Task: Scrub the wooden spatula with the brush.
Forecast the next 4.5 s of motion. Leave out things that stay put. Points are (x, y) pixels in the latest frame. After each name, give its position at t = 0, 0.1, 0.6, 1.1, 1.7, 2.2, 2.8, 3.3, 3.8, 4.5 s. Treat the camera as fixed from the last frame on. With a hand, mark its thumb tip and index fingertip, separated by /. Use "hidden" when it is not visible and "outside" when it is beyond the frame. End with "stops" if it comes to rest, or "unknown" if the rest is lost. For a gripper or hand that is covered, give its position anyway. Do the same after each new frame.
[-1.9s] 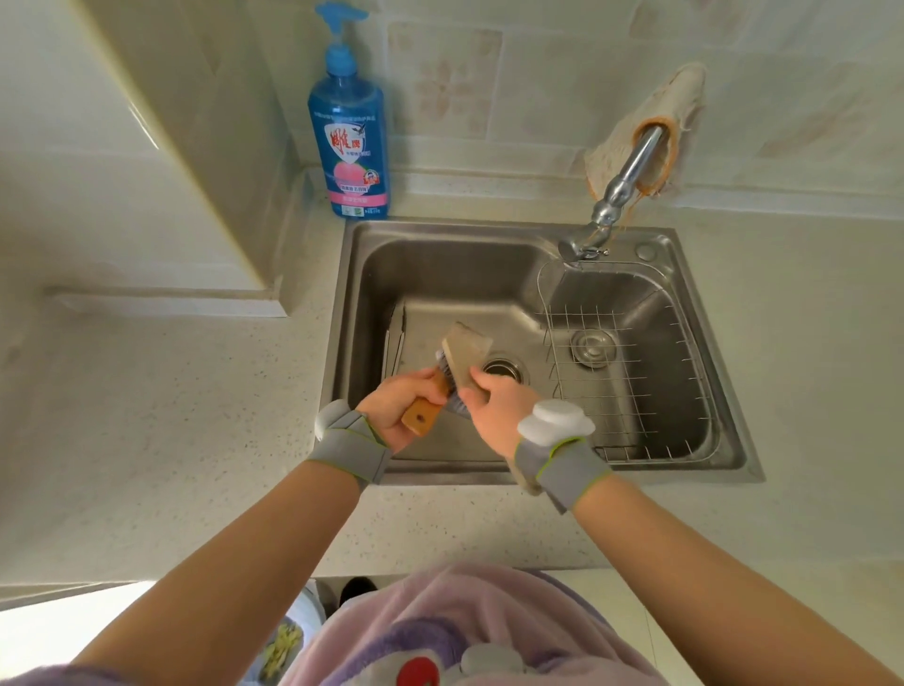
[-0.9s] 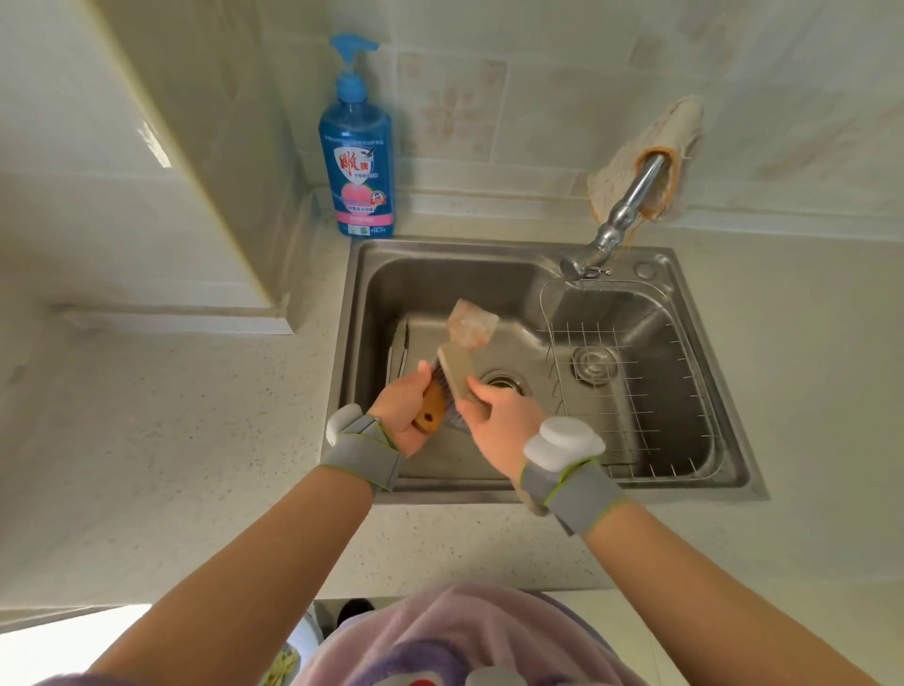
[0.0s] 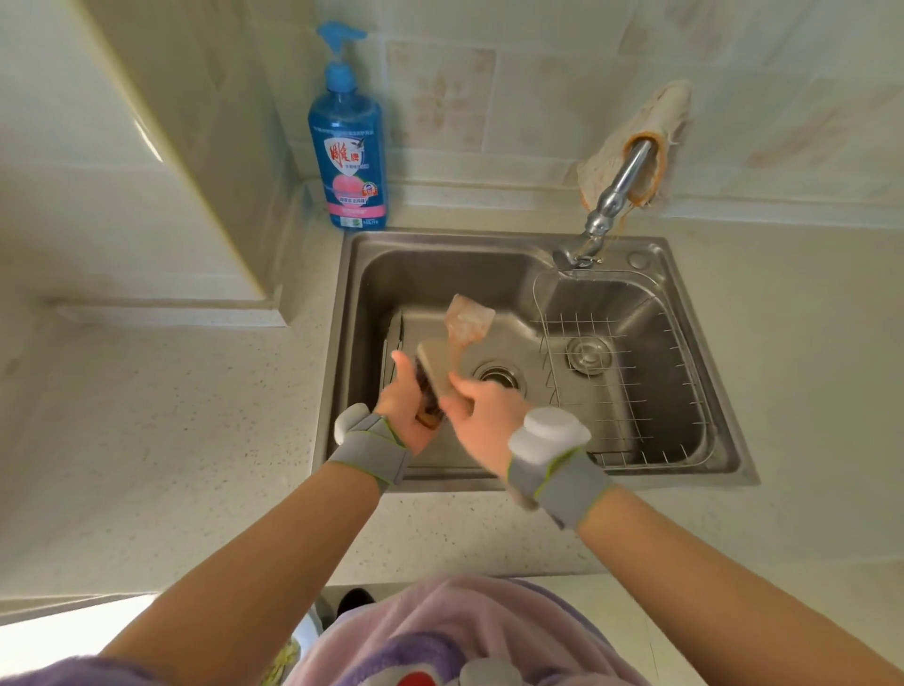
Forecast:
wooden spatula: (453, 354) (449, 358) (466, 389) (460, 385) (431, 388) (450, 387) (448, 391) (428, 368) (433, 363) (438, 391)
scrubbing brush: (452, 393) (448, 400) (503, 366) (512, 366) (469, 391) (451, 398) (482, 377) (448, 392) (462, 371) (473, 374)
left hand: (396, 346)/(444, 366) (397, 354)/(446, 373) (463, 423)/(469, 392) (450, 430)/(463, 393) (435, 394)/(430, 385) (446, 430)/(444, 412) (453, 419)/(466, 402) (414, 349)/(444, 370) (415, 344)/(445, 361) (450, 435)/(463, 409)
right hand: (443, 395)/(449, 368) (443, 396)/(448, 372) (490, 361)/(500, 346) (503, 370)/(510, 351) (460, 389)/(461, 363) (450, 401)/(451, 373) (480, 377)/(484, 352) (442, 393)/(447, 369) (449, 369)/(455, 348) (449, 368)/(483, 354)

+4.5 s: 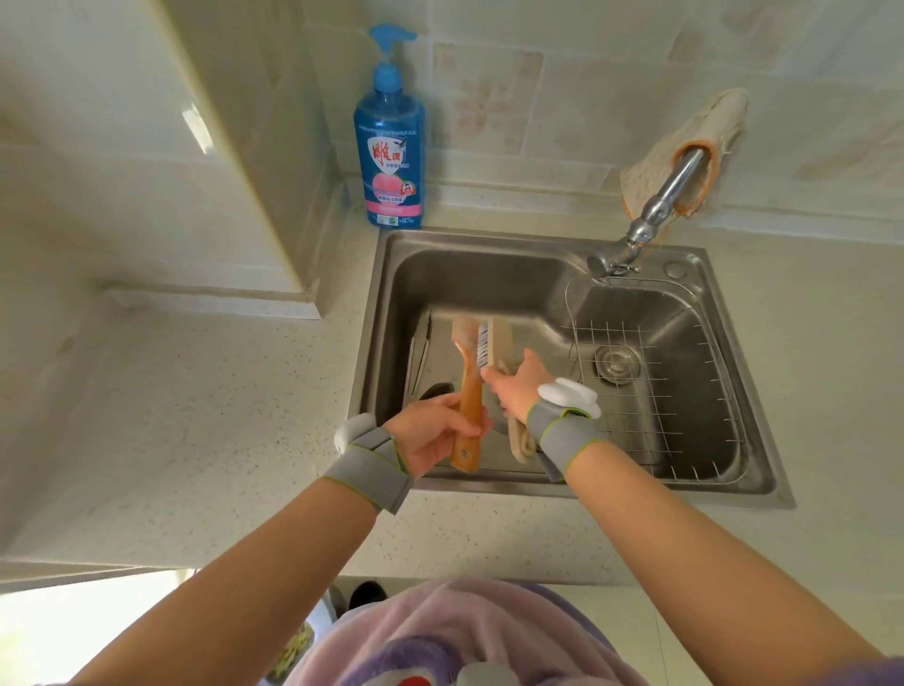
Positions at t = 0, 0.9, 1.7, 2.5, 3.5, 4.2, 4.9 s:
wooden spatula: (470, 392) (456, 431) (450, 444) (476, 443) (457, 441) (462, 437) (466, 410)
scrubbing brush: (504, 376) (497, 371) (504, 388) (537, 383) (500, 388) (525, 377) (550, 388)
left hand: (480, 436)/(494, 411) (466, 400)/(481, 389) (470, 416)/(480, 413) (495, 419)/(505, 415) (473, 416)/(487, 406) (477, 413)/(486, 402) (466, 384)/(472, 377)
right hand: (480, 369)/(514, 357) (502, 364)/(509, 339) (496, 391)/(506, 362) (525, 383)/(534, 365) (496, 391)/(503, 370) (516, 375)/(525, 365) (535, 379)/(549, 370)

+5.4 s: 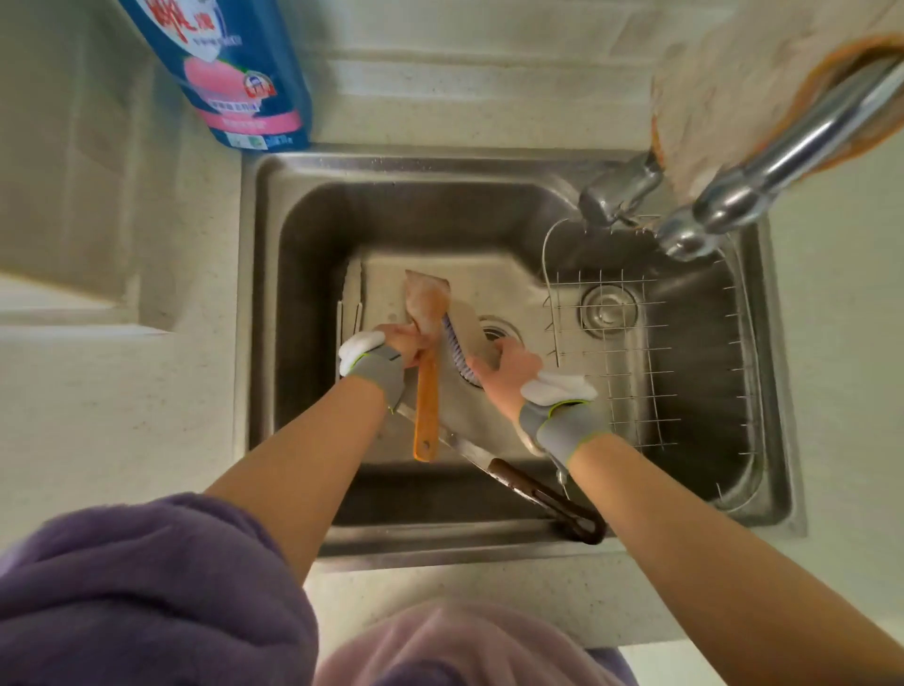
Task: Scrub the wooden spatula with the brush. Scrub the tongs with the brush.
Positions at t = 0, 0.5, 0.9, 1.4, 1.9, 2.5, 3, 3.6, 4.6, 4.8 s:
scrubbing brush: (483, 362) (466, 357) (449, 357) (448, 365) (453, 398) (463, 454) (509, 445) (504, 442) (479, 464) (472, 482)
metal tongs: (349, 314) (351, 308) (358, 328) (370, 331) (411, 403) (409, 430) (414, 462) (406, 459) (410, 459) (410, 453)
left hand: (431, 342)/(428, 336) (373, 344)/(355, 324) (353, 348)/(335, 337) (383, 354)/(358, 346) (403, 398)/(426, 405) (401, 451)/(423, 445) (393, 500)/(395, 499) (371, 495)/(378, 493) (405, 494)/(401, 485) (413, 494)/(414, 444)
right hand: (470, 352)/(492, 349) (452, 351)/(475, 350) (433, 350)/(458, 349) (432, 362)/(456, 360) (439, 408)/(457, 360) (450, 471)/(475, 417) (489, 460)/(514, 422) (480, 458)/(509, 420) (471, 479)/(500, 415) (454, 502)/(480, 434)

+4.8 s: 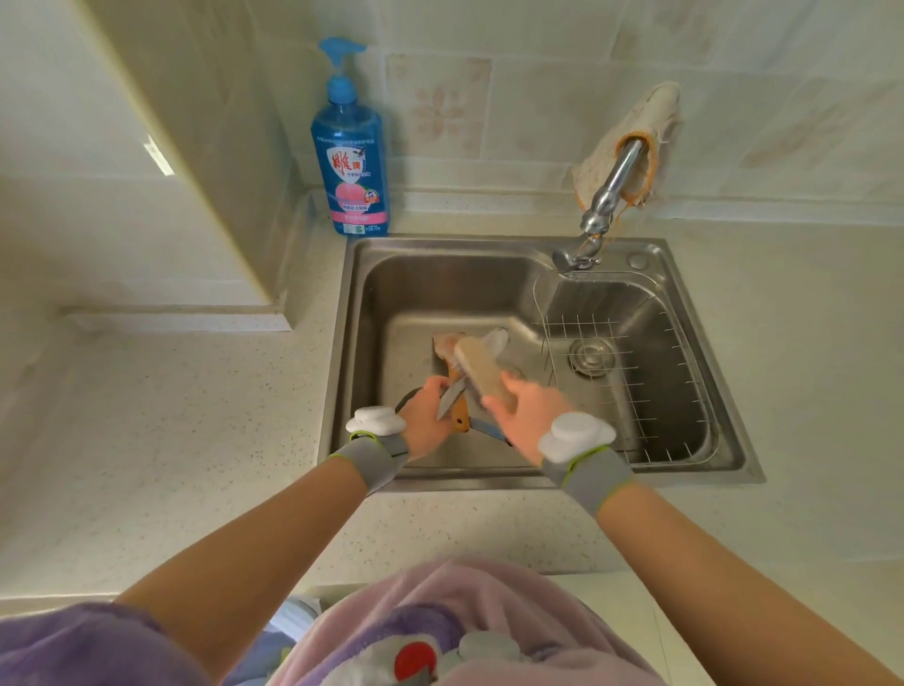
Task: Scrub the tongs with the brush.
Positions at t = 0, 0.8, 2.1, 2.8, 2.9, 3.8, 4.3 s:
scrubbing brush: (496, 390) (483, 372) (459, 397) (498, 375) (483, 382) (489, 362) (478, 396)
metal tongs: (451, 397) (452, 383) (430, 387) (455, 393) (452, 390) (443, 388) (431, 407)
left hand: (454, 415)/(454, 388) (463, 418)/(472, 397) (399, 344)/(438, 396) (445, 378)/(454, 415) (444, 388)/(456, 409) (431, 401)/(457, 405) (423, 397)/(444, 436)
right hand: (485, 393)/(499, 366) (467, 370)/(477, 362) (448, 397)/(457, 406) (486, 373)/(502, 382) (472, 384)/(487, 376) (471, 368)/(488, 351) (474, 396)/(489, 377)

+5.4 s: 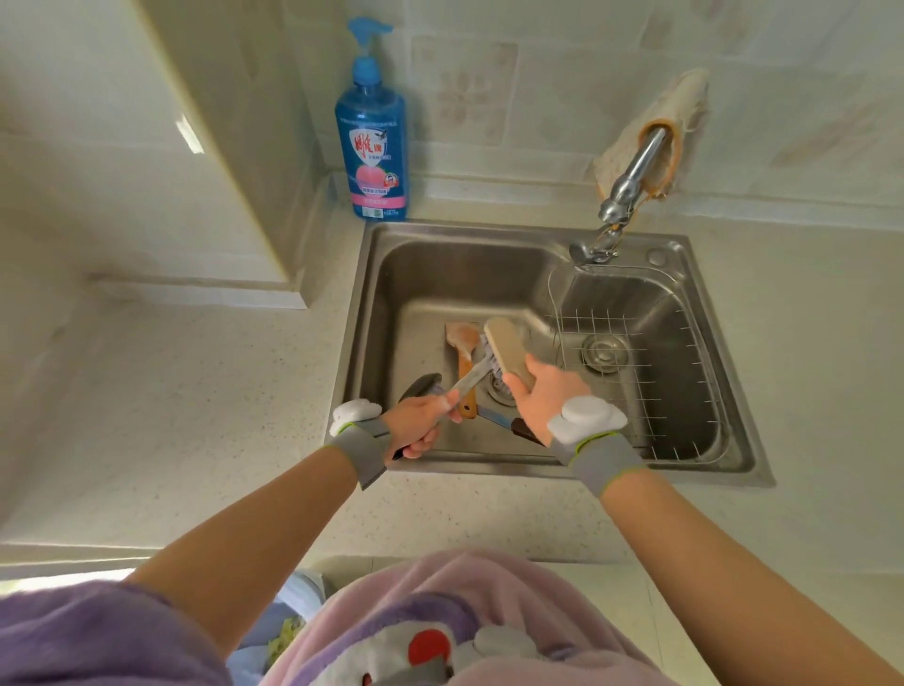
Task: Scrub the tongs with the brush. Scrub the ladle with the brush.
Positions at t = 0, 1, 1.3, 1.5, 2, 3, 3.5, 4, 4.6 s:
scrubbing brush: (518, 372) (497, 372) (485, 385) (494, 370) (476, 369) (493, 357) (496, 358) (512, 416) (510, 426)
metal tongs: (462, 388) (457, 385) (454, 387) (458, 385) (448, 382) (453, 377) (453, 377) (414, 394) (411, 393)
left hand: (461, 392)/(459, 426) (449, 368)/(462, 413) (450, 375)/(467, 405) (448, 377)/(469, 401) (433, 376)/(458, 395) (447, 364)/(466, 391) (444, 357)/(462, 397) (414, 408)/(407, 430) (415, 415)/(387, 396)
right hand: (514, 370)/(531, 360) (492, 369)/(506, 345) (481, 382)/(491, 356) (481, 374)/(492, 357) (473, 367)/(486, 369) (486, 354)/(498, 359) (489, 356)/(507, 348) (505, 429)/(530, 403) (498, 455)/(523, 433)

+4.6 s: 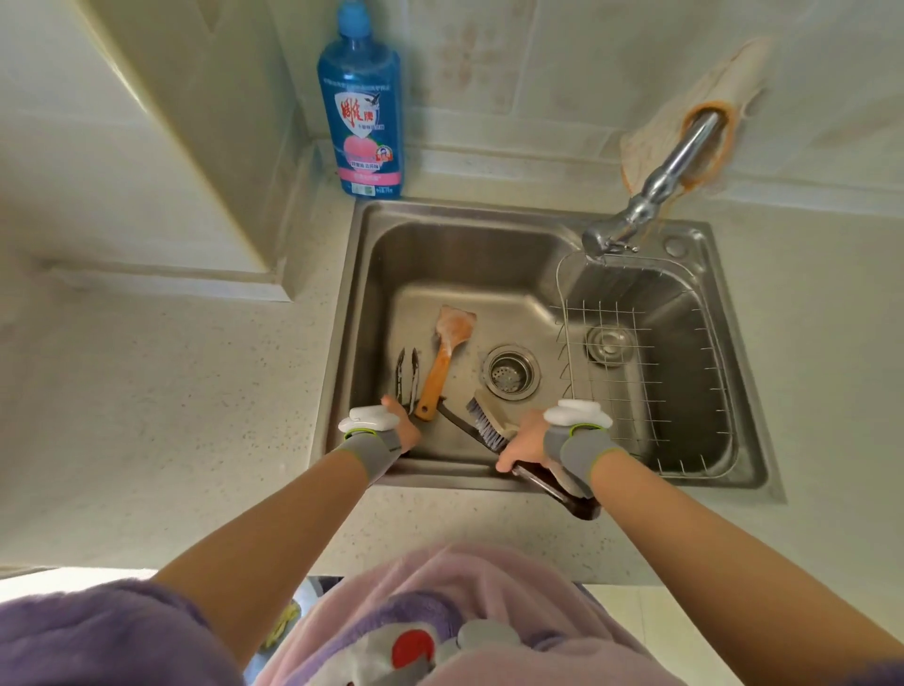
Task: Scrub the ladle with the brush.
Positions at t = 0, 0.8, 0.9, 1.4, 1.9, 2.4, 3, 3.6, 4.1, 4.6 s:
scrubbing brush: (511, 436) (553, 453) (538, 449) (474, 426) (503, 366) (462, 389) (505, 354) (507, 365) (512, 366) (498, 377)
metal tongs: (405, 392) (413, 357) stops
steel ladle with dark brown handle: (493, 446) (528, 471) (517, 467) (451, 452) (436, 425) (437, 412) (428, 406) (480, 425) (478, 416) (364, 429)
left hand: (410, 421)/(380, 397) (517, 424)/(537, 433) (513, 426)/(533, 433) (450, 462)/(470, 422) (433, 428)/(451, 418) (434, 426)/(454, 410) (421, 416)/(444, 393) (452, 390)/(463, 389) (468, 310)/(479, 315) (439, 315)/(450, 324)
right hand: (499, 469)/(525, 441) (496, 473)/(526, 482) (489, 465)/(512, 469) (467, 422)/(477, 419) (490, 368)/(505, 339) (462, 393)/(472, 356) (487, 348)/(492, 374) (465, 377)/(479, 383) (461, 373)/(476, 382) (491, 366)/(510, 416)

